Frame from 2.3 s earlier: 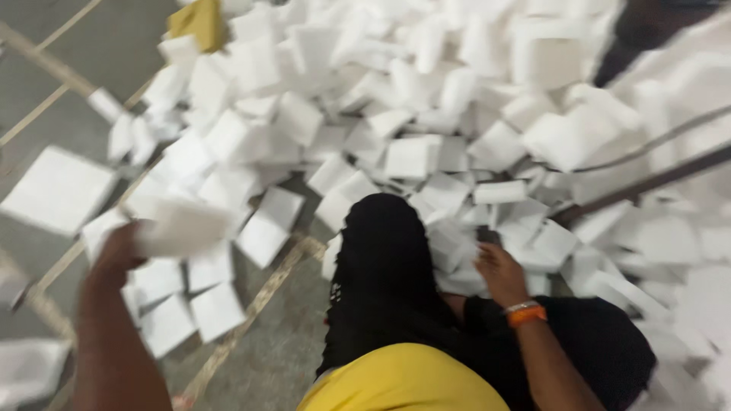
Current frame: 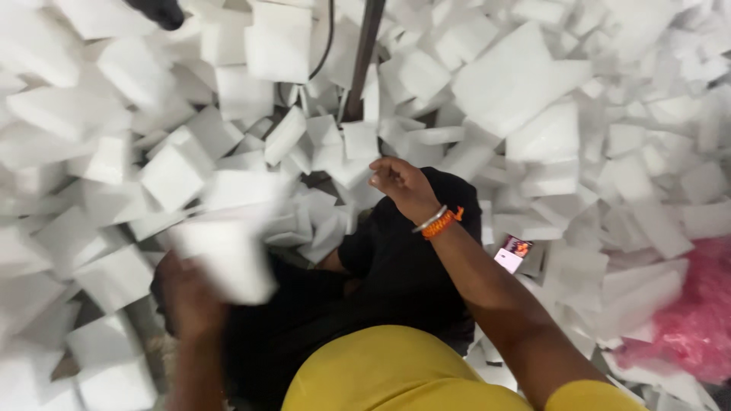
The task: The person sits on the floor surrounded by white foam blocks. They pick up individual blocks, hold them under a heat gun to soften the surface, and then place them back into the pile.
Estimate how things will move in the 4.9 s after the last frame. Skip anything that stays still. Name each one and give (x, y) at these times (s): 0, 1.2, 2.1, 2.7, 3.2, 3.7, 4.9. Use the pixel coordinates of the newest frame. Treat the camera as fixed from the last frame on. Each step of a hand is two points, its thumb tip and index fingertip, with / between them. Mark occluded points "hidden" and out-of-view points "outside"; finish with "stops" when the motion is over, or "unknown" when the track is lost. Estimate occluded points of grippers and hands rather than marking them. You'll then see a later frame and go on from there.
white foam block: (226, 253) (333, 194) (287, 225) (241, 240) (239, 256) hidden hidden
white foam square: hidden (336, 231) (323, 253) (327, 221) (293, 262) outside hidden
left hand: (204, 262)/(190, 242) (324, 255)/(301, 221) (295, 234)/(284, 222) (245, 260)/(220, 244) (279, 284)/(233, 263) outside (213, 339)/(192, 318)
right hand: (371, 181)/(370, 167) (348, 215)/(362, 163) (344, 241)/(326, 234) (338, 216)/(326, 199) (307, 265)/(301, 241) (315, 269)/(310, 259) (384, 195)/(380, 184)

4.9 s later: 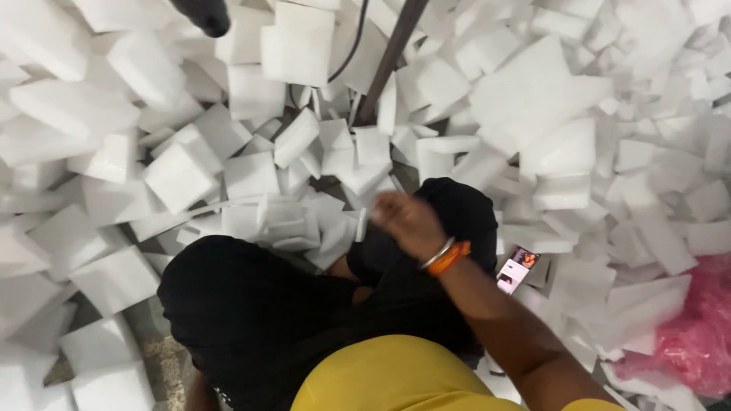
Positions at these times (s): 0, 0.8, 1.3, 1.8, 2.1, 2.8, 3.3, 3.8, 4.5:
white foam square slab: hidden (82, 267) (238, 254) (334, 189) (300, 226) (255, 196) (219, 79) (227, 120) (266, 198)
L-shaped white foam piece: hidden (473, 120) (372, 153) (320, 221) stops
white foam square slab: hidden hidden hidden (326, 227) (323, 167) (310, 156) (324, 31) (306, 83) (340, 169)
left hand: (201, 356)/(179, 334) (79, 286)/(66, 265) (228, 271)/(214, 244) (249, 200)/(233, 187) (247, 204)/(267, 184) (263, 217)/(248, 195) (194, 88)/(185, 66) (223, 132)/(190, 112) (279, 223)/(234, 195)
right hand: (379, 213)/(376, 201) (503, 159)/(518, 140) (374, 224)/(375, 175) (333, 210)/(338, 181) (330, 220)/(313, 209) (330, 189)/(355, 137) (345, 56)/(336, 50) (317, 117)/(326, 89) (355, 207)/(351, 171)

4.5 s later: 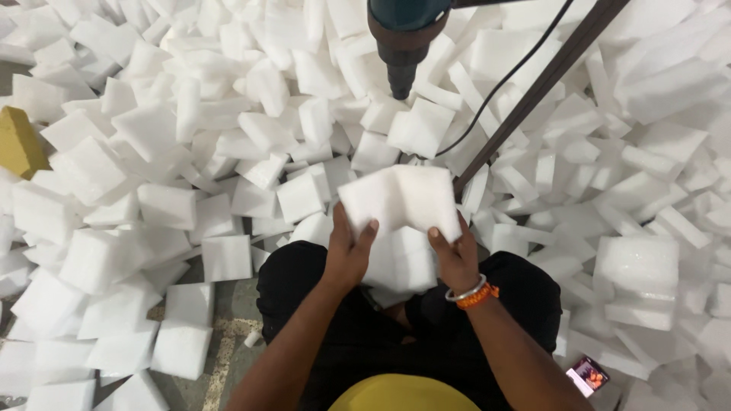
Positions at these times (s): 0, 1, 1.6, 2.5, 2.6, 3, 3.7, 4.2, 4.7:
white foam square slab: (371, 202) (413, 252) (380, 237) hidden hidden hidden hidden hidden hidden
white foam square slab: (428, 200) (436, 226) (413, 220) (425, 229) (427, 226) (426, 235) (422, 259) (395, 249) (440, 224)
small white foam square: hidden hidden (332, 188) (358, 180) (360, 197) (369, 239) (380, 232) (349, 230) (359, 225)
left hand: (375, 220)/(351, 195) (356, 219)/(348, 198) (321, 204)/(305, 199) (354, 192)/(338, 174) (353, 204)/(339, 185) (358, 247)/(338, 215) (401, 260)/(379, 242) (371, 251)/(352, 244) (361, 241)/(350, 215)
right hand: (431, 228)/(435, 206) (452, 222)/(448, 217) (426, 220)/(419, 210) (438, 226)/(447, 211) (439, 225)/(449, 211) (440, 233)/(451, 215) (438, 246)/(439, 235) (478, 218)/(490, 205) (437, 236)/(469, 201)

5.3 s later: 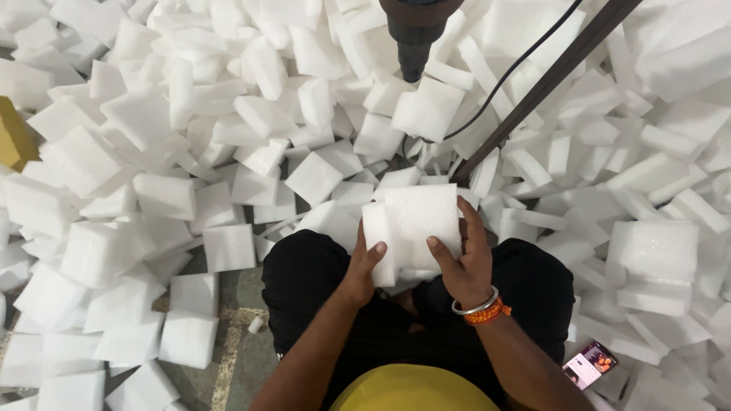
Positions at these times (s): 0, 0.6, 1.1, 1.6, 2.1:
white foam square slab: (424, 226) (422, 220) (443, 99) (438, 91) (438, 185)
small white foam square: (378, 243) (378, 219) (391, 101) (395, 99) (395, 191)
left hand: (385, 243)/(373, 207) (385, 212)/(372, 181) (383, 84)/(399, 76) (376, 75)/(395, 63) (395, 174)/(397, 153)
right hand: (431, 240)/(458, 200) (439, 226)/(457, 193) (467, 88)/(463, 73) (464, 78)/(465, 61) (457, 181)/(473, 149)

